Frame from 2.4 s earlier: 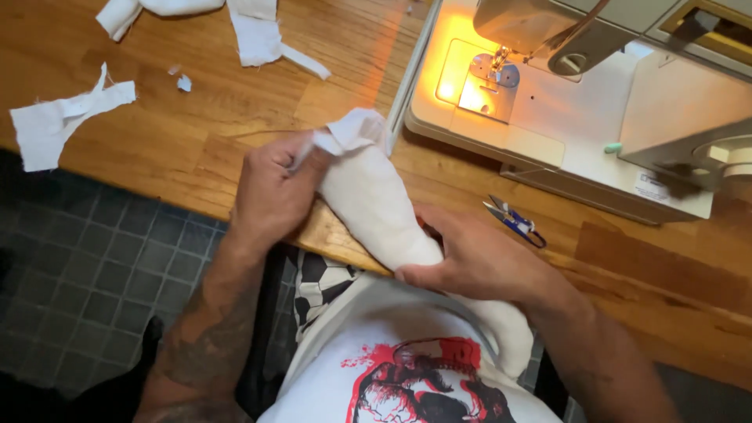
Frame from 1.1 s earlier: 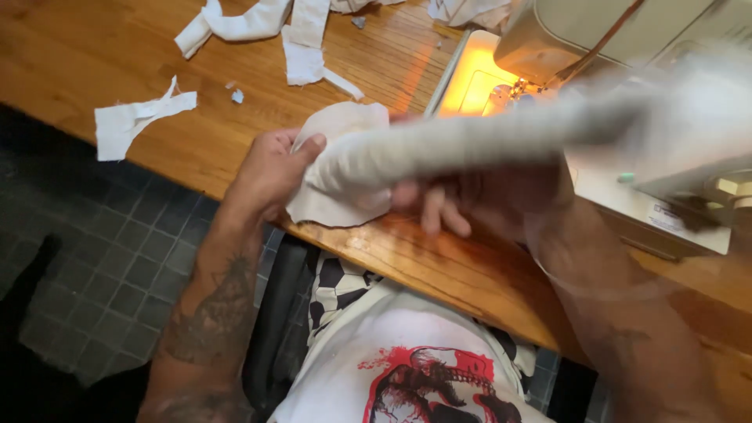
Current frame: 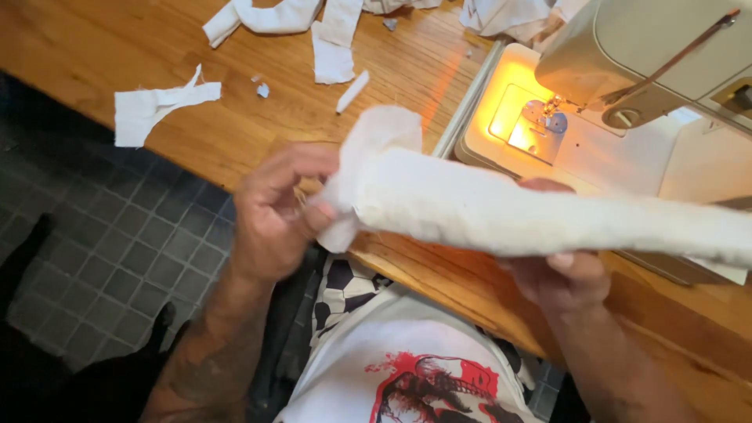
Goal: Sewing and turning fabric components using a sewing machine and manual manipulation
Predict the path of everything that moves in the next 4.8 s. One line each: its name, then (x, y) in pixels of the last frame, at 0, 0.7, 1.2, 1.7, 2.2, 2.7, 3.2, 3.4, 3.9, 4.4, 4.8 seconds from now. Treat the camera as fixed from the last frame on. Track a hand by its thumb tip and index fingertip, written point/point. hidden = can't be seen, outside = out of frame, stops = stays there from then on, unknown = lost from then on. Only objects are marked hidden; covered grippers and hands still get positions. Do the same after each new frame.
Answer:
white stuffed fabric horn with flat base: (517, 220) (553, 250) (548, 259) (554, 257) (555, 263) (562, 260) (560, 262) (558, 265) (553, 263) (548, 261) (540, 260)
left hand: (334, 215)/(343, 174) (412, 232)/(398, 228) (423, 245)/(403, 247) (459, 254)/(451, 238) (443, 258)/(408, 251) (433, 241)/(425, 236) (438, 279)/(451, 241) (437, 272)/(440, 249) (431, 251)/(430, 244) (427, 249)/(428, 237) (419, 252)/(426, 229)
right hand: (554, 253)/(531, 170) (575, 299)/(548, 246) (510, 310)/(514, 294) (461, 266)/(469, 250) (461, 271)/(469, 257) (466, 263)/(466, 254) (466, 259)/(468, 251) (465, 258)/(464, 253) (463, 256)/(467, 248) (453, 252)/(462, 245) (454, 255)/(439, 249)

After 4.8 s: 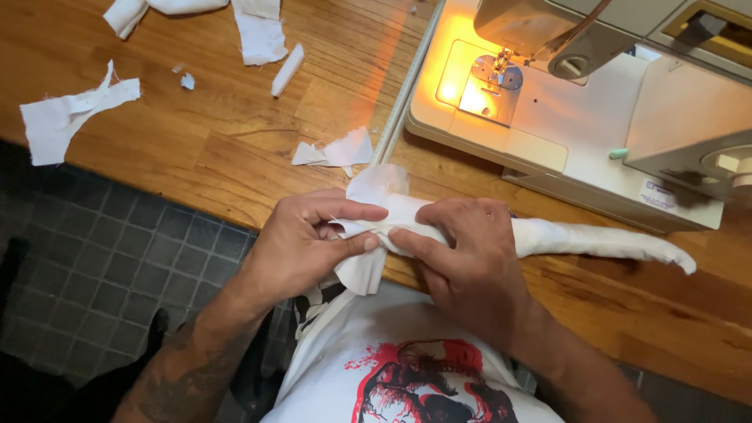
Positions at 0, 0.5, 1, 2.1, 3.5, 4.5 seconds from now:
left hand: (379, 241)/(384, 215) (382, 239)/(384, 225) (380, 227)/(380, 225) (385, 225)/(379, 227) (366, 225)/(365, 232) (371, 232)/(363, 209)
right hand: (411, 242)/(395, 238) (406, 236)/(401, 231) (410, 233)/(414, 233) (413, 229)/(415, 239) (378, 229)/(387, 221) (378, 225)/(383, 225)

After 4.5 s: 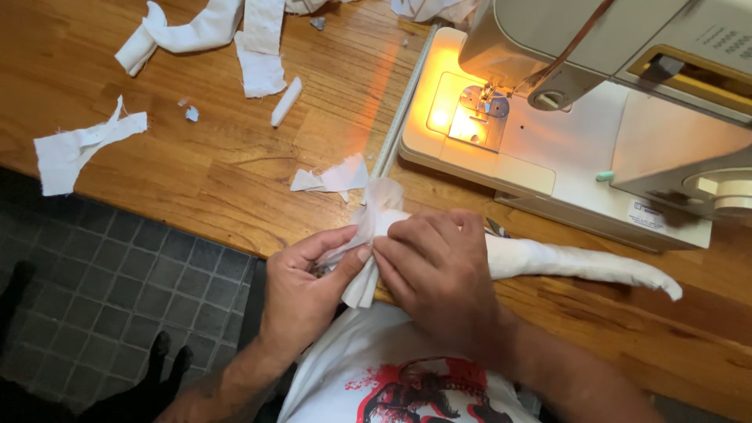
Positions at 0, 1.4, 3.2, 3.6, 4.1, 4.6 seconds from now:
white stuffed fabric horn with flat base: (493, 256) (459, 244) (518, 302) (517, 314) (524, 296) (529, 308)
left hand: (367, 255)/(359, 231) (340, 231)/(340, 229) (427, 275)/(416, 194) (475, 311)/(472, 303) (277, 132)/(290, 156) (453, 324)/(430, 285)
right hand: (372, 249)/(376, 248) (428, 283)/(437, 212) (567, 291)/(563, 312) (540, 321)/(530, 310) (538, 308)/(546, 292) (542, 297)/(534, 302)

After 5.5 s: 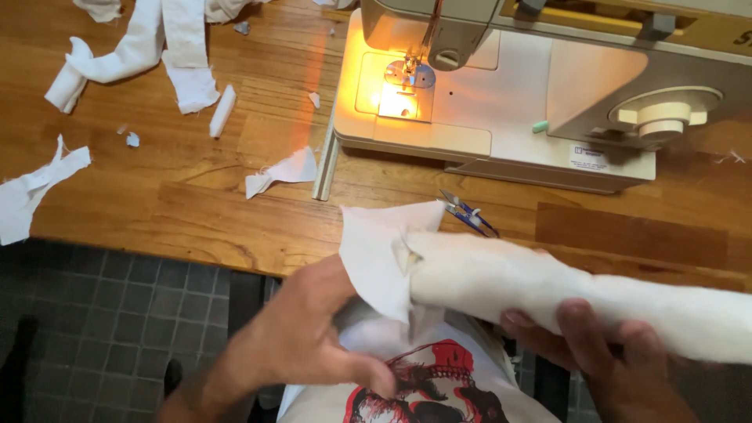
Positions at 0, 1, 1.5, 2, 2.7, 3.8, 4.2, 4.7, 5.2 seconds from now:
white stuffed fabric horn with flat base: (535, 288) (482, 244) (482, 240) (476, 253) (500, 225) (507, 216) (522, 224) (515, 239) (514, 245)
left hand: (389, 387)/(410, 278) (299, 217)/(365, 182) (354, 229)/(366, 246) (322, 272)/(386, 235) (378, 277)/(361, 194) (364, 256)/(343, 251) (318, 182)/(306, 176) (194, 155)/(180, 148) (268, 194)/(266, 151)
right hand: (539, 265)/(513, 321) (470, 291)/(483, 233) (474, 260)/(489, 218) (489, 261)/(493, 247) (488, 248)/(520, 184) (516, 250)/(527, 176) (523, 268)/(524, 195) (522, 272)/(505, 205) (502, 283)/(519, 240)

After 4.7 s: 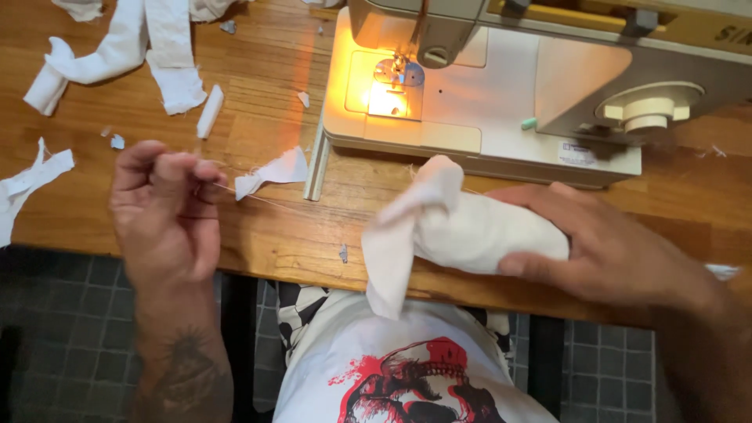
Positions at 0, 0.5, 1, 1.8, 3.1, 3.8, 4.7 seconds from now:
white stuffed fabric horn with flat base: (499, 235) (499, 240) (465, 111) (305, 165) (161, 163) (285, 296) (364, 313)
blue thread snips: hidden hidden hidden (460, 211) (458, 218) (441, 206) (450, 213)
left hand: (176, 158)/(161, 151) (252, 196)/(250, 153) (320, 214)/(300, 140) (348, 260)/(355, 202) (212, 238)/(227, 147) (293, 408)/(222, 390) (317, 294)/(351, 280)
right hand: (507, 267)/(490, 201) (488, 279)/(503, 236) (427, 256)/(375, 225) (474, 225)/(462, 202) (465, 222)/(458, 202) (415, 195)/(402, 202) (404, 214)/(391, 196)

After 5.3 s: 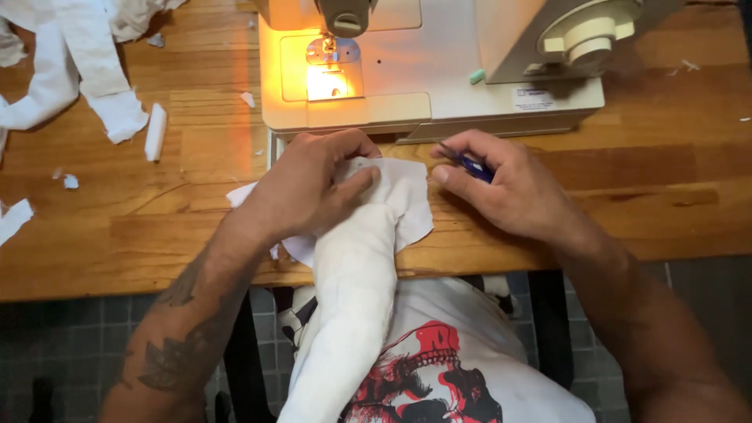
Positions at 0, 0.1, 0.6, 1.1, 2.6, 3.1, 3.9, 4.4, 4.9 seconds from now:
white stuffed fabric horn with flat base: (353, 305) (354, 308) (361, 313) (341, 302) (358, 266) (344, 260) (326, 258) (295, 215) (230, 192)
blue thread snips: (470, 165) (477, 168) (435, 174) (462, 175) stops
left hand: (372, 175)/(375, 168) (378, 171)/(381, 166) (326, 213)/(336, 179) (328, 182)/(328, 159) (336, 118)/(320, 106) (338, 112)/(317, 105) (323, 141)/(313, 151) (295, 84)/(290, 97) (265, 70)/(250, 81)
right hand: (437, 177)/(435, 154) (439, 183)/(439, 156) (442, 190)/(433, 164) (366, 253)/(359, 222) (409, 129)/(414, 106) (408, 142)/(409, 134) (398, 143)/(407, 136) (370, 129)/(390, 121) (333, 145)/(359, 127)

